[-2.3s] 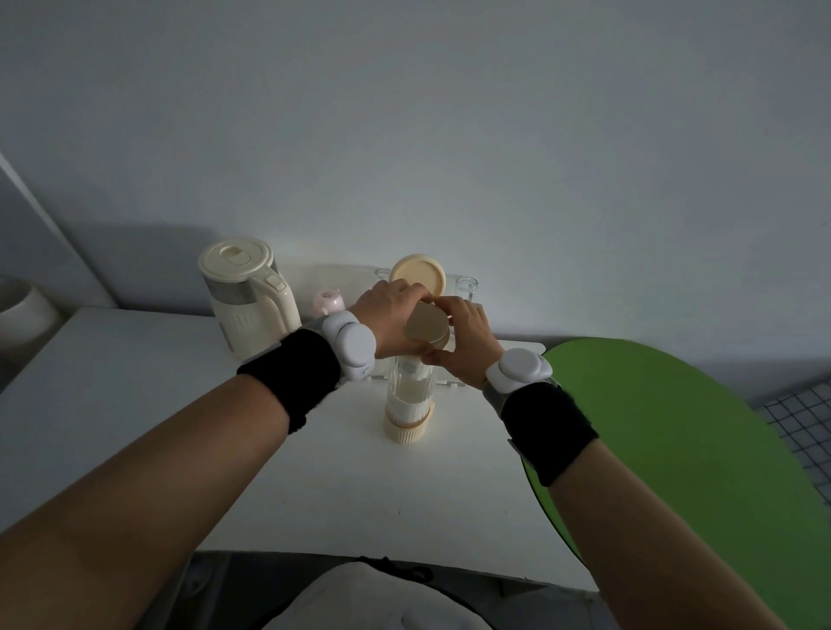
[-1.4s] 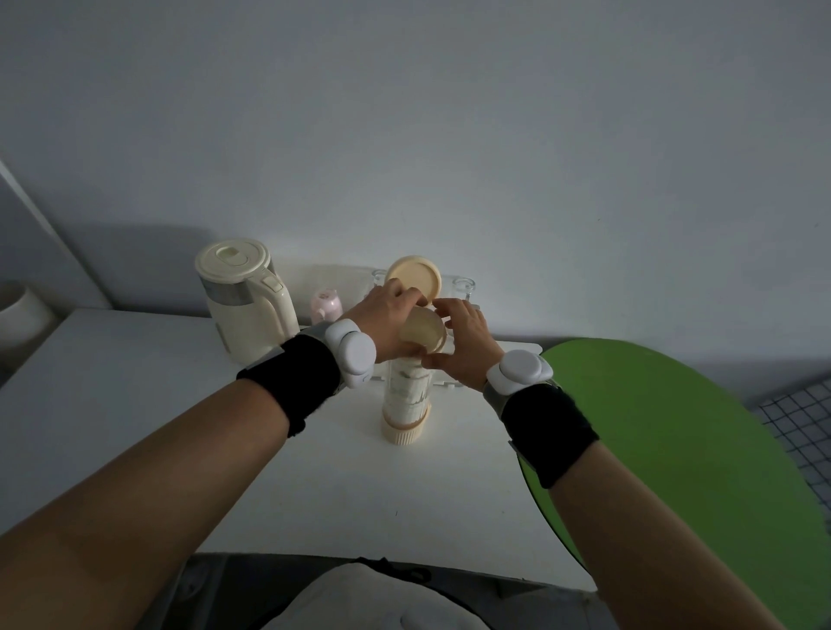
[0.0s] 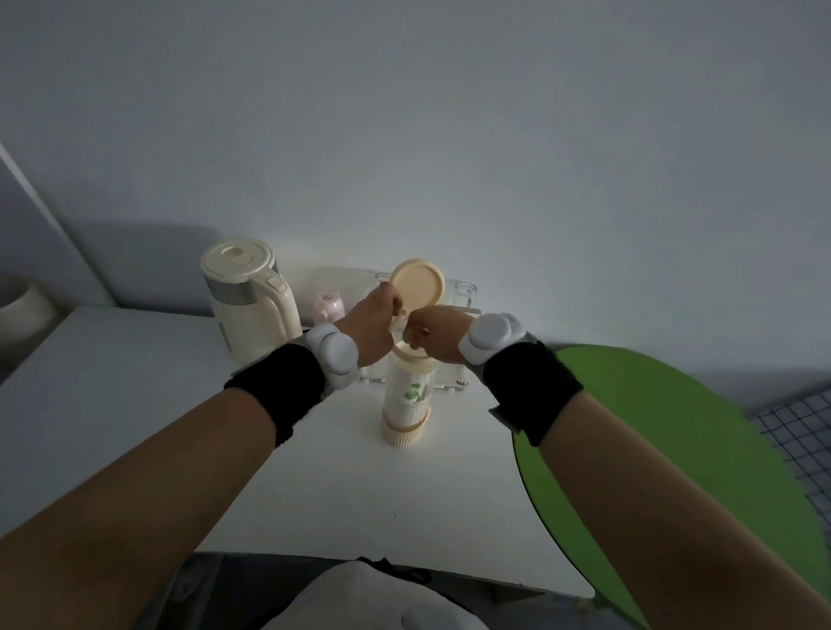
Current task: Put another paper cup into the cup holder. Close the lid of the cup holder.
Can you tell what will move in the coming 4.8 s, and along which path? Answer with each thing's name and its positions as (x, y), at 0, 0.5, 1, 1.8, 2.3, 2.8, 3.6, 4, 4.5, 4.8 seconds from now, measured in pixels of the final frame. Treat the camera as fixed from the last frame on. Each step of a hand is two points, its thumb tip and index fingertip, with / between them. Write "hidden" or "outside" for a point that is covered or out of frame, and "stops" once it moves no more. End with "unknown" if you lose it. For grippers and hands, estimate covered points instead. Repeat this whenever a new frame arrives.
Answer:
clear tube cup holder with beige hinged lid: (410, 384) (407, 385) (410, 378) (404, 384) (399, 384) (398, 390) (401, 361) (400, 373) stops
left hand: (376, 332)/(394, 309) (422, 379)/(400, 315) (425, 371)/(417, 320) (412, 381)/(405, 331) (404, 385)/(397, 330) (410, 383)/(399, 328) (414, 350)/(402, 297) (412, 368)/(403, 315) (408, 375)/(397, 324) (406, 374)/(397, 325)
right hand: (414, 332)/(412, 343) (389, 335)/(398, 342) (417, 291)/(425, 315) (416, 292)/(421, 292) (433, 297)/(449, 290) (428, 327)/(428, 319) (434, 299)/(426, 299) (431, 311)/(433, 300) (444, 280)/(427, 291) (449, 270)/(425, 286)

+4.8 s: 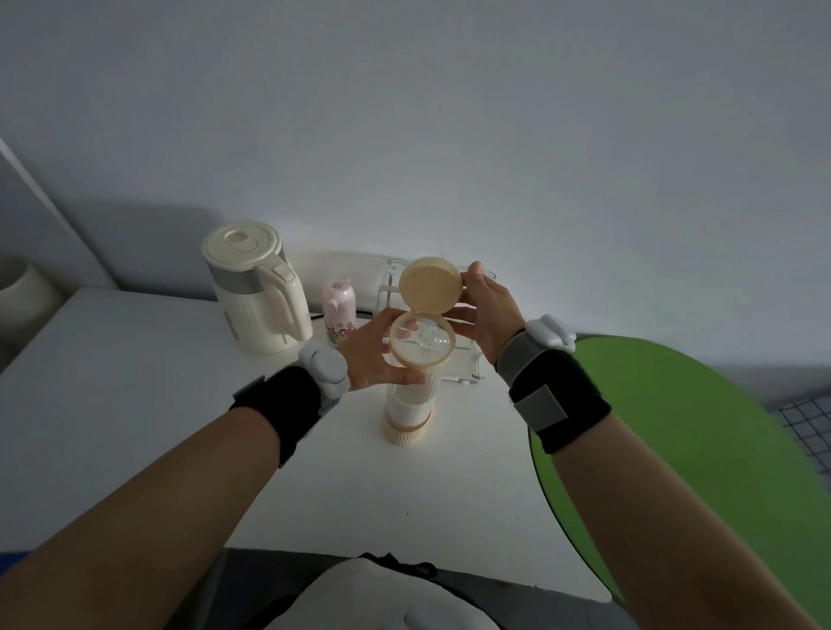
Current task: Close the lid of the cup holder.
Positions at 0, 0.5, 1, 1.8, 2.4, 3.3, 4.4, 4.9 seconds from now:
left hand: (423, 378)/(413, 322) (427, 379)/(415, 324) (426, 380)/(413, 321) (422, 381)/(411, 323) (419, 326)/(418, 327) (417, 341)/(412, 328) (420, 337)/(414, 324) (426, 352)/(420, 327)
right hand: (472, 265)/(444, 281) (450, 289)/(437, 317) (442, 327)/(455, 334) (438, 343)/(448, 348) (439, 344)/(447, 325) (423, 340)/(433, 324) (422, 337)/(432, 321) (418, 342)/(426, 326)

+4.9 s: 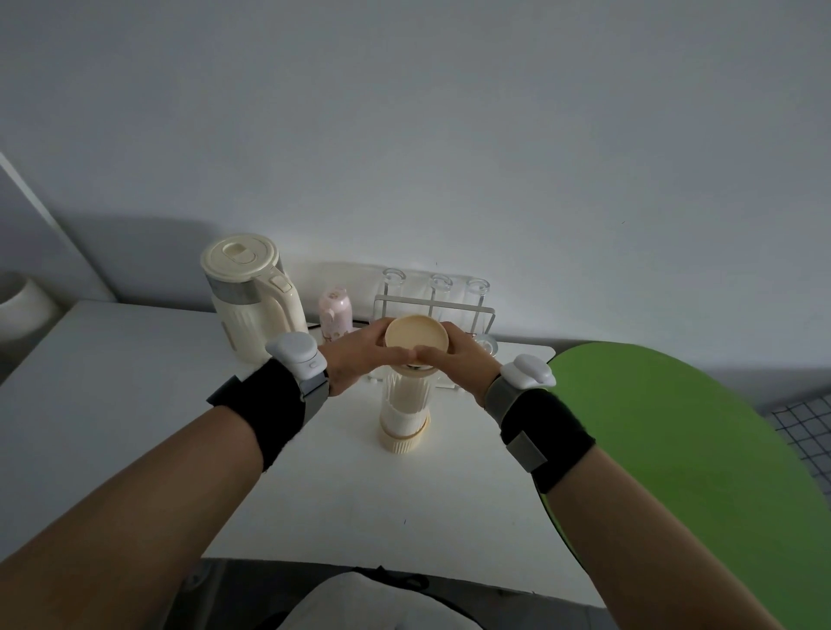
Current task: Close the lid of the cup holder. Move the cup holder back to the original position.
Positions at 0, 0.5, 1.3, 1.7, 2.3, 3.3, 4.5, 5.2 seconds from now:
clear tube cup holder with beige hinged lid: (409, 387) (410, 389) (410, 389) (409, 387) (409, 390) (439, 384) (567, 340) (568, 293)
left hand: (421, 358)/(416, 333) (414, 362)/(414, 330) (409, 333)/(411, 326) (411, 330)/(411, 323) (420, 389)/(407, 328) (459, 369)/(446, 318) (595, 311)/(587, 271) (590, 279)/(574, 243)
right hand: (414, 348)/(422, 332) (413, 347)/(422, 327) (429, 332)/(420, 330) (427, 331)/(419, 330) (429, 330)/(422, 336) (443, 373)/(459, 326) (554, 320)/(569, 286) (561, 291)/(568, 257)

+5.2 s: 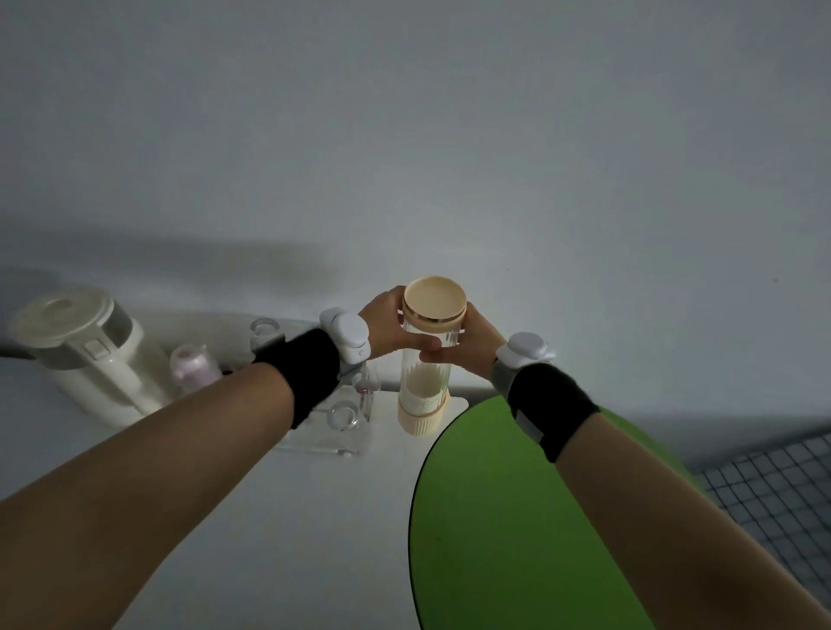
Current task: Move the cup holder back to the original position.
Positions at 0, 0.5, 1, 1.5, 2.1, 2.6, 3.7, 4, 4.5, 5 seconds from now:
clear tube cup holder with beige hinged lid: (427, 359) (417, 354) (412, 351) (409, 360) (406, 365) (407, 366) (408, 357) (406, 360) (410, 349) (413, 347)
left hand: (441, 346)/(430, 300) (430, 342)/(414, 296) (424, 342)/(411, 295) (419, 352)/(407, 312) (416, 366)/(402, 321) (413, 365)/(400, 323) (419, 354)/(399, 299) (408, 357)/(387, 311) (411, 346)/(395, 309) (416, 343)/(398, 306)
right hand: (418, 356)/(442, 311) (411, 352)/(435, 309) (405, 351)/(430, 308) (402, 362)/(425, 318) (401, 372)/(426, 328) (401, 371)/(427, 329) (412, 354)/(434, 324) (417, 371)/(438, 342) (410, 360)/(433, 323) (412, 356)/(435, 321)

